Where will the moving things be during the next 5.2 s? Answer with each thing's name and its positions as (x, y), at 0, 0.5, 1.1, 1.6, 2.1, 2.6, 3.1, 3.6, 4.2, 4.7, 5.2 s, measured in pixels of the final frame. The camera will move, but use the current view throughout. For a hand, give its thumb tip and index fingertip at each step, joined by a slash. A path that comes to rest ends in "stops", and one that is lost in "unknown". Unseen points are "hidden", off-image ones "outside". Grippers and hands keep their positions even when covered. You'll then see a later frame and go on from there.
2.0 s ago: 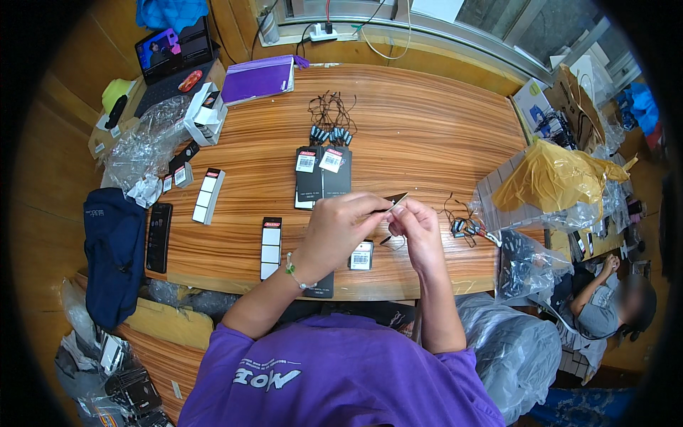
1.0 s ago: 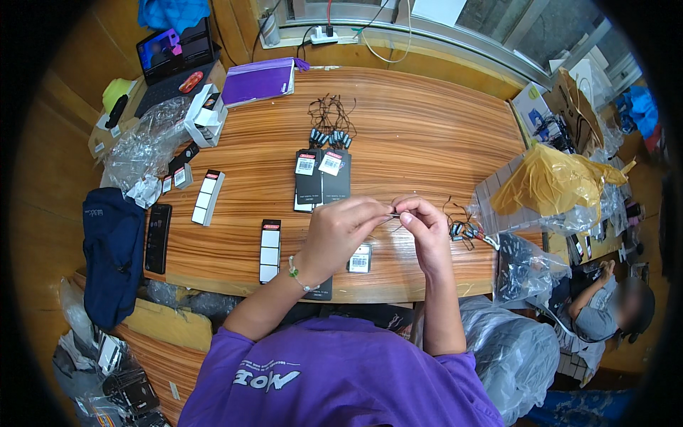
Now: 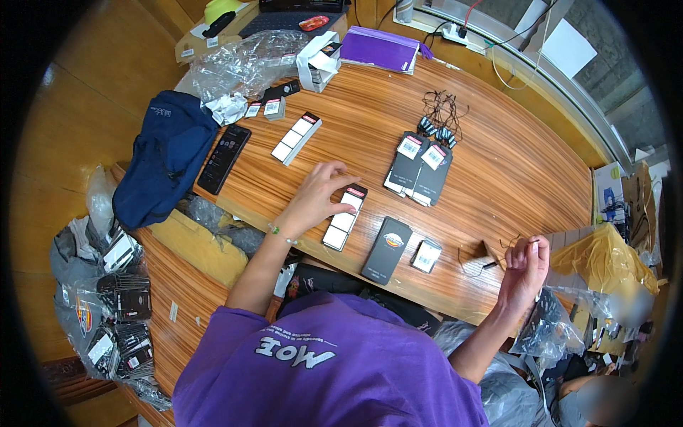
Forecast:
black hang tag with barcode label and cord: (491, 255) (469, 262) (477, 252) (463, 249) (466, 250) (468, 247) (470, 252) (465, 212) (477, 233) (484, 232) (475, 238)
long white-panelled tag: (345, 218) (441, 219) (467, 229) (474, 231) (482, 228) (484, 227) (457, 201) (452, 198) hidden hidden hidden
left hand: (350, 204)/(355, 176) (442, 211)/(443, 202) (462, 232)/(466, 222) (463, 237)/(467, 229) (471, 234)/(477, 226) (476, 231)/(479, 225) (469, 235)/(473, 232) (463, 235)/(470, 234) (465, 233)/(471, 225) (472, 231)/(479, 209) (472, 230)/(475, 215)
right hand: (534, 243)/(532, 241) (477, 238)/(480, 241) (473, 236)/(477, 240) (475, 232)/(471, 235) (488, 228)/(489, 227) (488, 234)/(489, 231) (501, 225)/(497, 228) (476, 231)/(475, 236) (534, 223)/(528, 217) (530, 232)/(535, 212) (537, 243)/(540, 231)

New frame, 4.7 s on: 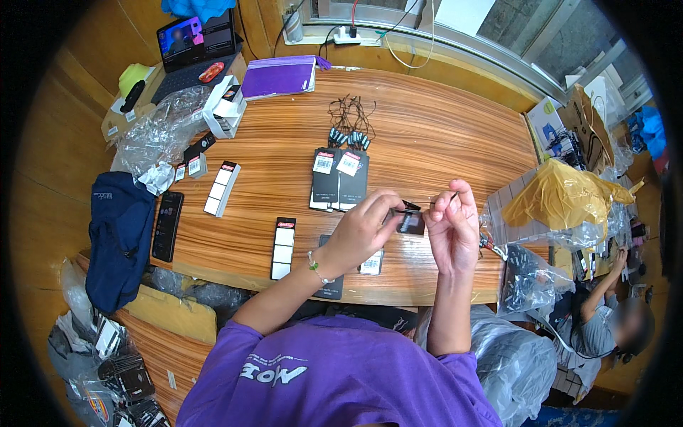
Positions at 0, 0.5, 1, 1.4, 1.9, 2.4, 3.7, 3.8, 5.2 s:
black hang tag with barcode label and cord: (410, 221) (400, 231) (393, 232) (396, 224) (387, 240) (383, 247) (345, 190) (342, 187) (326, 174)
left hand: (401, 223)/(399, 201) (399, 223)/(397, 208) (396, 214)/(399, 204) (393, 214)/(400, 208) (395, 223)/(401, 225) (395, 230)/(399, 231) (343, 174)/(346, 153) (340, 171)/(343, 151) (238, 187)/(218, 167)
right hand: (455, 205)/(455, 182) (464, 212)/(464, 200) (415, 220)/(421, 201) (412, 221)/(418, 206) (407, 233)/(414, 220) (401, 242)/(406, 235) (406, 108)/(392, 113) (401, 100)/(388, 106) (566, 221)/(567, 223)

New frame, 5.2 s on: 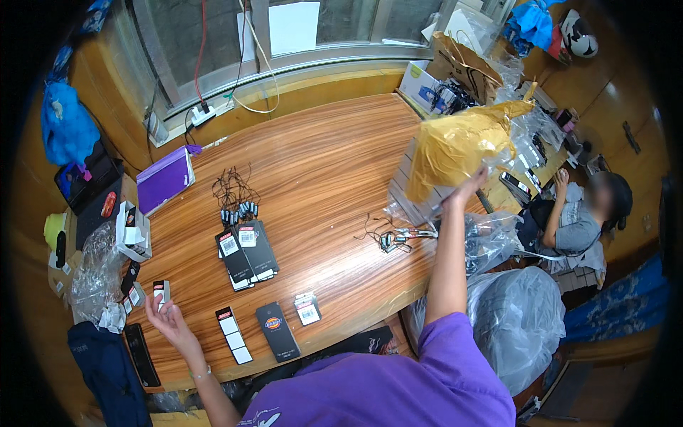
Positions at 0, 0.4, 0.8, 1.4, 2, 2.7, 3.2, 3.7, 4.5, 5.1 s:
pack of white boxes in yellow wrap: (448, 160) (414, 129) (380, 92) (368, 92) stops
clear plastic bag of black cords: (489, 239) (489, 239) (489, 239) (468, 240) (433, 168) stops
bunch of red and white pens: (420, 233) (420, 233) (420, 233) (420, 233) (420, 233) (383, 163) (373, 165) stops
black hang tag with barcode label: (277, 332) (277, 332) (277, 332) (277, 332) (277, 332) (277, 332) (277, 332) (278, 333) (282, 323) (295, 322)
black cord with plastic seal: hidden hidden hidden hidden hidden hidden (413, 259) (413, 259) (420, 255) (434, 240)
left hand: (172, 304)/(149, 295) (168, 307)/(142, 300) (159, 323)/(134, 317) (166, 310)/(139, 300) (158, 328)/(132, 319) (169, 322)/(140, 311) (261, 339)/(247, 314) (274, 327)/(260, 304) (270, 318)/(261, 300) (287, 316)/(282, 299)
right hand: (477, 165)/(481, 164) (427, 124)/(441, 127) (406, 91)/(409, 92) (467, 249)/(469, 232) (423, 179)/(427, 174) (391, 165)/(397, 161) (343, 283)/(342, 273) (312, 299)/(308, 289) (419, 242)/(423, 245) (451, 226)/(450, 228)

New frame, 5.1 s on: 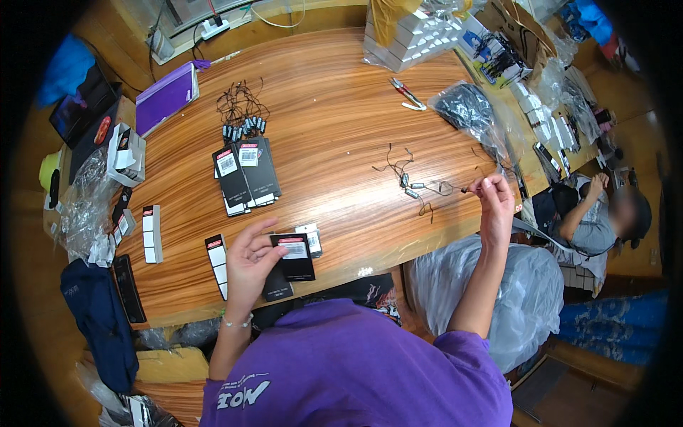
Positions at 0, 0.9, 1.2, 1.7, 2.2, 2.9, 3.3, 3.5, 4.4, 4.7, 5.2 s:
black hang tag with barcode label: (292, 257) (332, 249) (298, 209) (296, 202) (300, 195) (309, 202) (300, 209) (321, 222) (330, 216) (324, 217) (316, 219)
black cord with plastic seal: (463, 190) (321, 215) (345, 214) (325, 227) (309, 237) (304, 233) (302, 224) hidden hidden hidden hidden
long white-panelled tag: (219, 266) (219, 266) (219, 266) (219, 266) (219, 266) (219, 266) (219, 266) (221, 262) (236, 240) (286, 219) (288, 216)
left hand: (284, 249)/(280, 229) (328, 237)/(331, 222) (293, 210)/(288, 191) (288, 206)/(286, 192) (296, 211)/(295, 199) (295, 217)/(299, 205) (296, 224)/(298, 214) (255, 234)/(250, 217) (223, 233)/(213, 221) (279, 215)/(274, 204) (285, 214)/(281, 202)
right hand: (484, 179)/(483, 182) (388, 140)/(379, 137) (325, 194)/(327, 193) (309, 200)/(311, 198) (309, 195)/(306, 198) (315, 199)/(316, 193) (376, 149)/(368, 150) (352, 173)/(348, 171) (323, 193)/(321, 171) (298, 210)/(296, 193) (303, 205)/(307, 189)

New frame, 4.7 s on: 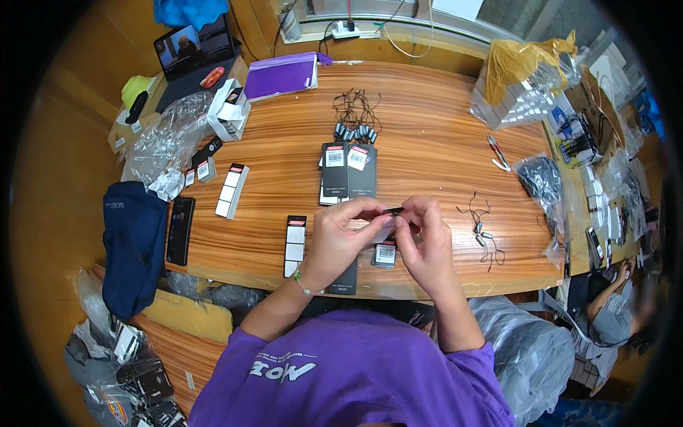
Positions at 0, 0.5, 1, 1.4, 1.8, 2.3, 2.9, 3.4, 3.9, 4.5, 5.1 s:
black hang tag with barcode label: (425, 233) (417, 232) (407, 231) (401, 234) (396, 222) (379, 237) (393, 223) (392, 216) (397, 212) (388, 230) (368, 236)
long white-panelled tag: (386, 224) (392, 222) (368, 188) (366, 188) hidden hidden hidden hidden hidden hidden hidden
left hand: (382, 218)/(382, 207) (390, 219)/(391, 208) (390, 222)/(395, 212) (391, 226)/(399, 220) (381, 209)/(382, 208) (390, 215)/(391, 208) (397, 220)/(392, 208) (386, 210)/(385, 198) (390, 213)/(390, 200) (389, 220)/(391, 208) (387, 200)/(388, 188)
right hand: (402, 220)/(408, 205) (408, 217)/(419, 205) (409, 210)/(405, 202) (441, 190)/(436, 190) (463, 186)/(457, 184) (452, 180)/(444, 179) (461, 178)/(454, 174) (411, 202)/(413, 190) (411, 202)/(421, 195) (402, 209)/(413, 208) (393, 206)/(380, 218)

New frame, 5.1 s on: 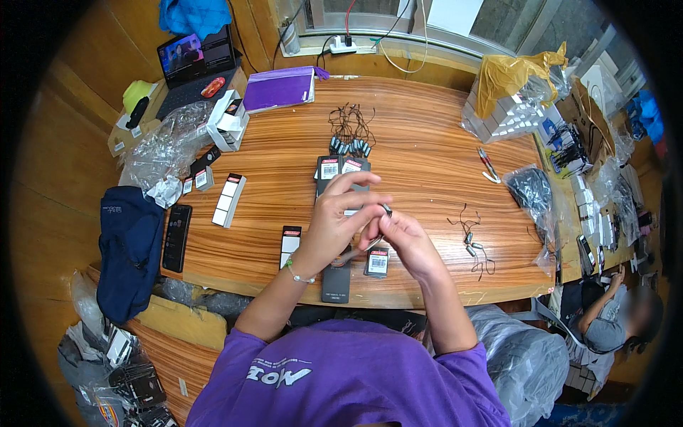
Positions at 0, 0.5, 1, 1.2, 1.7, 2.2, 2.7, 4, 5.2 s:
black hang tag with barcode label: (361, 248) (370, 234) (356, 188) stops
black cord with plastic seal: (386, 210) (407, 190) (374, 133) (365, 134) hidden hidden hidden hidden hidden
black hang tag with barcode label: (336, 278) (336, 278) (336, 278) (336, 278) (336, 278) (336, 278) (337, 274) (360, 268) (388, 286)
black cord with plastic seal: hidden hidden hidden hidden hidden hidden (470, 253) (473, 251) (416, 246)
left hand: (378, 212)/(380, 200) (371, 214)/(373, 199) (356, 166)/(358, 159) (351, 168)/(351, 157) (307, 222)/(295, 191) (307, 236)/(288, 202) (337, 278)/(331, 243) (352, 261)/(354, 243) (388, 277)/(391, 270)
right hand: (385, 217)/(372, 229) (420, 171)/(407, 183) (399, 72)/(391, 79) (372, 78)/(364, 87) (481, 142)/(412, 90) (441, 222)/(376, 233) (380, 259)/(384, 240) (483, 244)/(485, 246) (461, 205)/(458, 194)

